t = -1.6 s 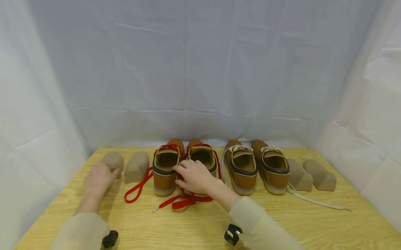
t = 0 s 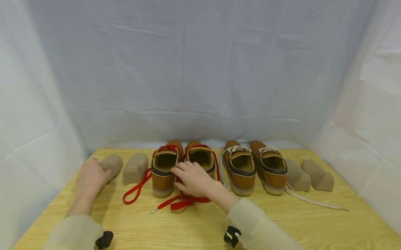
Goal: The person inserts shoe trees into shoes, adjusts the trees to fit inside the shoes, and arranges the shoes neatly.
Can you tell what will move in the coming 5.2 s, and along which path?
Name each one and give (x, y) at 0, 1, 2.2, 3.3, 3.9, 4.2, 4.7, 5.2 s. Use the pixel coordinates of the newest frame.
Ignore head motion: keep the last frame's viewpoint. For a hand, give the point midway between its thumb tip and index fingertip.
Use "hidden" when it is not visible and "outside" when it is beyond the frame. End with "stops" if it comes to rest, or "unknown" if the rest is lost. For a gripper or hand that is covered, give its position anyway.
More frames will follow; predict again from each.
beige shoe tree: (109, 167) (111, 163) (127, 156) (132, 153) (135, 152) (138, 152) (142, 152) (148, 154)
left hand: (102, 168) (103, 164) (116, 158) (120, 158) (122, 155) (125, 154) (128, 155) (133, 157)

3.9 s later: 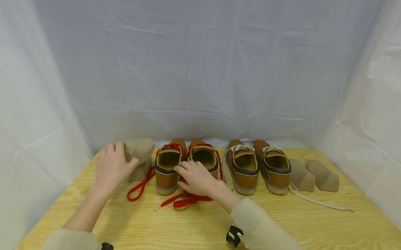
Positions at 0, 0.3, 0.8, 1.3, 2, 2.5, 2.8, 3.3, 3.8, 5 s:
beige shoe tree: (139, 151) (142, 150) (146, 151) (151, 153) (156, 158) (157, 161) (158, 162) (159, 162) (161, 161) (163, 161)
left hand: (126, 153) (129, 153) (132, 153) (137, 156) (141, 159) (143, 160) (144, 159) (145, 157) (149, 156) (153, 157)

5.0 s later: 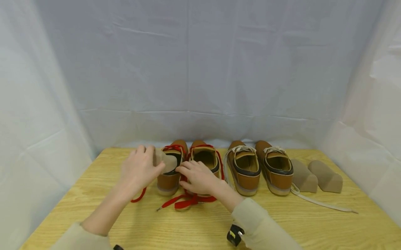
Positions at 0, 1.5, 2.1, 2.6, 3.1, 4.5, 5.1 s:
beige shoe tree: (164, 162) (166, 158) (168, 158) (168, 158) (169, 158) stops
left hand: (155, 157) (160, 156) (160, 157) (162, 156) (163, 156) (167, 157) (167, 157)

